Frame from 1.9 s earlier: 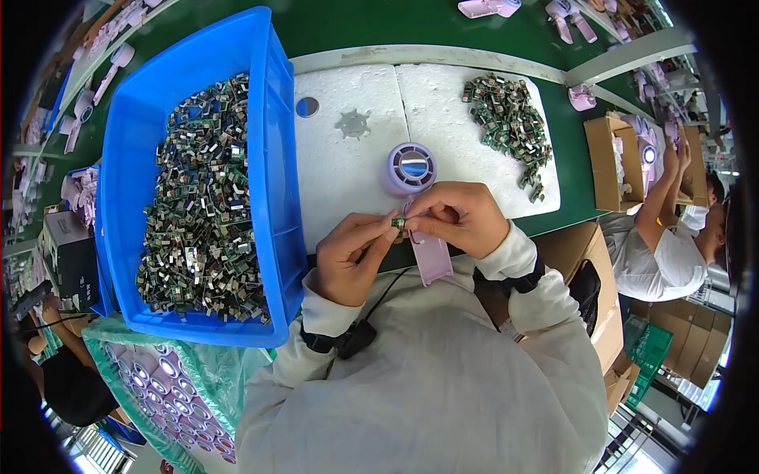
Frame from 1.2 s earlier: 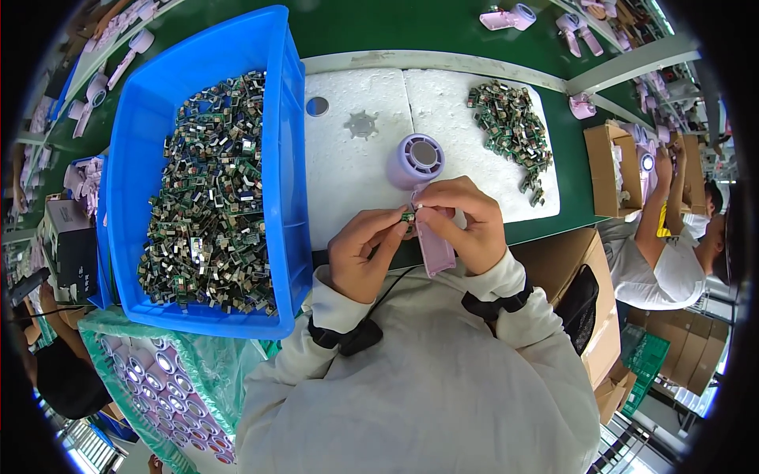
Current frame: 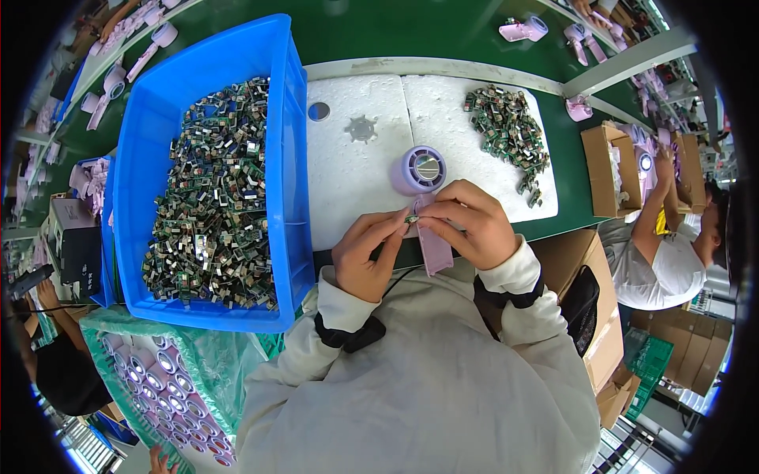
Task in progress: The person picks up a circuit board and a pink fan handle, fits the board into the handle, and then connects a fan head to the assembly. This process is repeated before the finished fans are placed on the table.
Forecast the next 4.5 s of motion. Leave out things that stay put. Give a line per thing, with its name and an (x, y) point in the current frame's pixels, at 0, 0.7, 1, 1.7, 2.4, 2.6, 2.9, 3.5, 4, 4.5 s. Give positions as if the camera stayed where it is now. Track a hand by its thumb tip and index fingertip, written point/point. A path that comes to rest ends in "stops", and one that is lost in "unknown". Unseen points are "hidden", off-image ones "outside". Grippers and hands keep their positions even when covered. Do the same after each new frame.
pink handheld fan body: (427, 205) (421, 203) (423, 198) (473, 4) (541, 29) stops
small green circuit board: (412, 219) (410, 213) (414, 198) outside (547, 11) stops
left hand: (398, 231)/(402, 211) (396, 236)/(404, 213) (398, 224)/(399, 198) (494, 167)/(501, 112) (497, 171)/(521, 115) (497, 167)/(514, 123) (487, 163)/(506, 129) (472, 155)/(495, 131) (457, 145)/(473, 120) (429, 150)/(441, 126)
right hand: (429, 226)/(428, 213) (415, 231)/(416, 217) (423, 212)/(418, 197) (454, 29)/(447, 27) (520, 217)/(545, 160) (515, 202)/(536, 146) (507, 191)/(530, 140) (505, 189)/(523, 148) (485, 169)/(499, 134) (469, 168)/(474, 132)

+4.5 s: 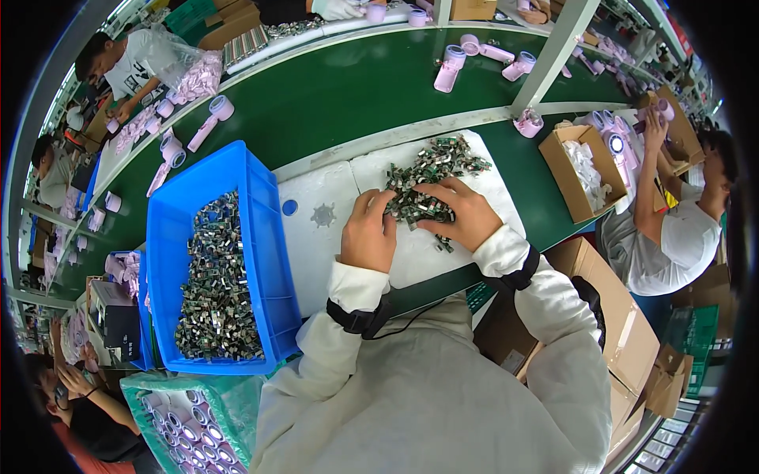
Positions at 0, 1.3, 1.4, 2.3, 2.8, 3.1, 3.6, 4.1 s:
pile of small circuit boards: (427, 186) (373, 214) (373, 215) (396, 197) stops
round shiny metal disc: (289, 207) (289, 207) (289, 207) hidden hidden (175, 200) (150, 292) hidden
left hand: (386, 217)/(390, 194) (365, 236)/(334, 212) (367, 237)/(337, 212) (386, 250)/(362, 230) (403, 239)/(381, 222) (419, 223)/(402, 211) (441, 253)/(441, 253) (390, 246)/(387, 236)
right hand: (425, 223)/(420, 191) (339, 195)/(333, 181) (339, 198)/(332, 184) (316, 204)/(314, 185) (325, 191)/(310, 173) (219, 180)/(197, 169) (164, 286)/(154, 280) (178, 137)/(173, 131)

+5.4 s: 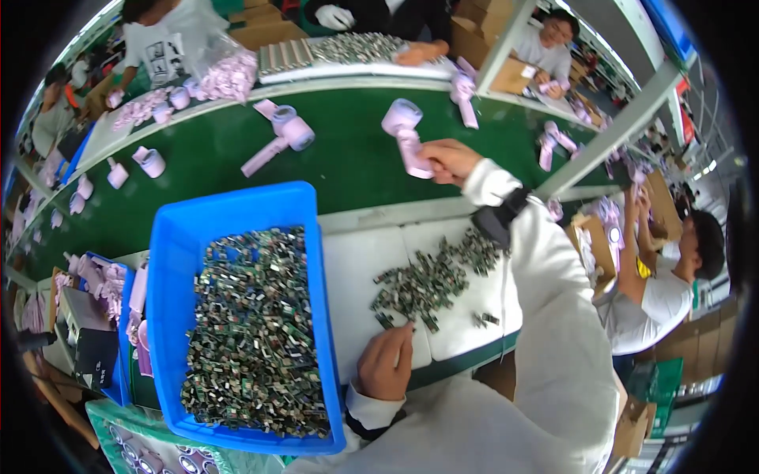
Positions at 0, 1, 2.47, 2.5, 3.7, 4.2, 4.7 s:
pink handheld fan body: (407, 136) (500, 322) (484, 325) stops
left hand: (408, 339)/(407, 328) (483, 332)/(492, 326) (450, 313)/(458, 301) (450, 314)/(457, 302) (467, 332)/(469, 318) stops
right hand: (418, 154)/(430, 163) (505, 346)/(503, 349) (486, 331)/(484, 323) (485, 330)/(483, 321) (485, 335)/(485, 325) (484, 343)/(485, 333) (484, 336)/(485, 328)

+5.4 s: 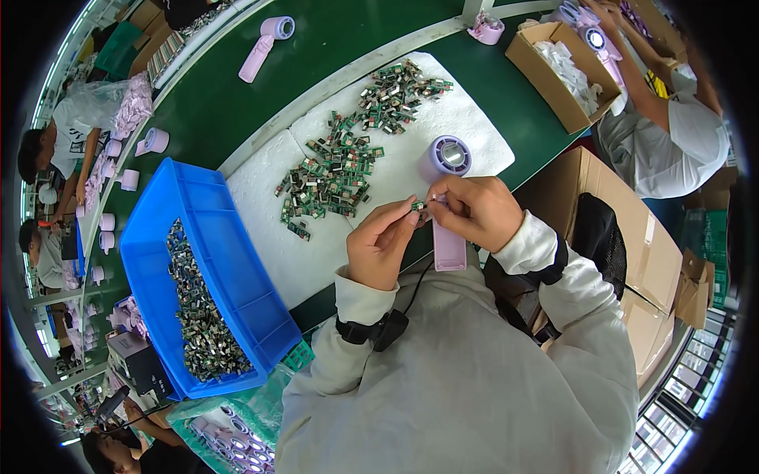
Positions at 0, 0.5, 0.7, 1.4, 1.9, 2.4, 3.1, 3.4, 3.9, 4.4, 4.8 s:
pink handheld fan body: (448, 199) (445, 213) (441, 212) (440, 206) (435, 204) (436, 208) (433, 207) (449, 166) (336, 22) (291, 7) (331, 5)
small green circuit board: (419, 207) (419, 223) (418, 222) (416, 213) (416, 213) (414, 215) (421, 212) (445, 155) (358, 24) (318, 16) (332, 8)
pink handheld fan body: (152, 142) (152, 142) (152, 142) (152, 142) (152, 142) (152, 142) (152, 142) (152, 142) (152, 142) (152, 142) (107, 160)
left hand: (413, 220)/(412, 195) (409, 234)/(413, 216) (409, 235)/(414, 217) (409, 225)/(411, 208) (410, 226)/(411, 205) (409, 226)/(409, 205) (417, 230)/(417, 207) (377, 210)/(369, 190) (390, 202)/(382, 189) (401, 200)/(397, 183) (421, 200)/(416, 184)
right hand: (437, 209)/(439, 199) (434, 223)/(432, 213) (433, 224)/(430, 214) (439, 215)/(437, 203) (440, 221)/(435, 209) (440, 217)/(432, 208) (435, 220)/(433, 211) (461, 145)/(457, 142) (361, 10)/(361, 10) (313, 33)/(310, 12) (239, 70)/(240, 40)

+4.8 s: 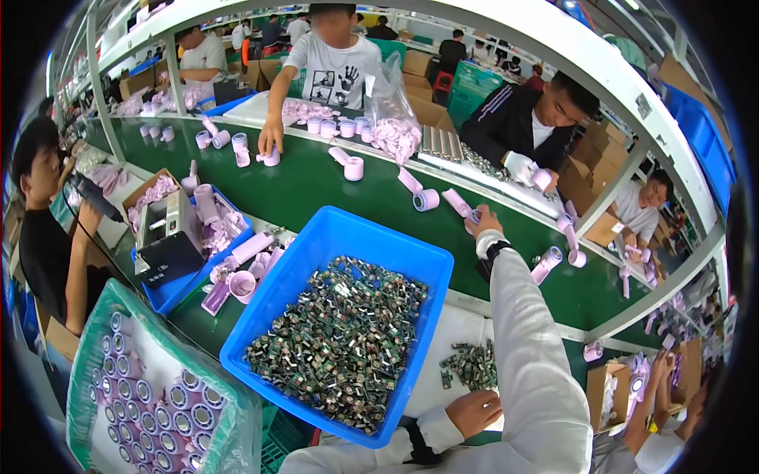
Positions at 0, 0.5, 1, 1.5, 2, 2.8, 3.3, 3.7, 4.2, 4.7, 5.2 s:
pink handheld fan body: (465, 211) (542, 349) (536, 406) (521, 399) (513, 410) (523, 409) (524, 413) (516, 412) (510, 421) (510, 422) (503, 421)
left hand: (494, 412)/(501, 402) (484, 397)/(492, 384) (483, 429)/(495, 421) (486, 435)/(497, 428) (504, 411)/(509, 402) (485, 403)/(495, 392) (486, 407)/(496, 397) (482, 410)/(488, 405) (492, 419)/(495, 415) (499, 411)/(505, 406) (502, 409)/(506, 401)
right hand: (462, 223)/(479, 206) (548, 367)/(551, 336) (511, 416)/(514, 398) (504, 400)/(505, 396) (516, 398)/(514, 391) (501, 409)/(501, 403) (502, 412)/(502, 405) (498, 415)/(501, 409) (500, 424)/(504, 421) (513, 411)/(514, 410) (515, 409)/(519, 400)

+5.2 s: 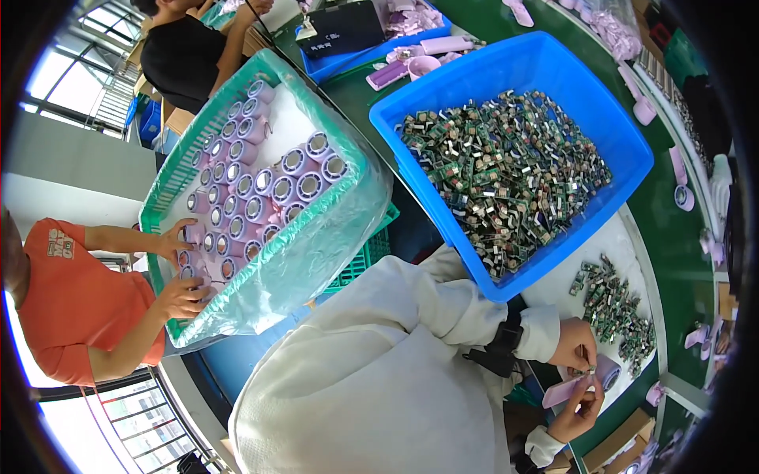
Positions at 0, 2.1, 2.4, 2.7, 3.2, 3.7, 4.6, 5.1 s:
pink handheld fan body: (584, 383) (587, 382) (585, 379) (583, 374) (649, 380) (686, 256) (690, 268) (690, 268)
small green circuit board: (587, 372) (580, 365) (581, 364) (578, 363) (658, 367) hidden hidden hidden
pink handheld fan body: (638, 97) (638, 97) (638, 97) (638, 97) (638, 97) (638, 97) (700, 193) (628, 412)
left hand: (580, 371)/(587, 367) (572, 360)/(588, 361) (570, 360)/(588, 360) (563, 363)/(586, 363) (562, 298)/(581, 281) (550, 303)/(566, 287) (571, 303)/(572, 290) (572, 298)/(579, 283)
right hand: (582, 384)/(591, 378) (575, 380)/(595, 371) (575, 376)/(589, 377) (567, 372)/(577, 381) (657, 383)/(664, 378) (679, 248)/(684, 243) (701, 213)/(707, 210) (654, 378)/(651, 379)

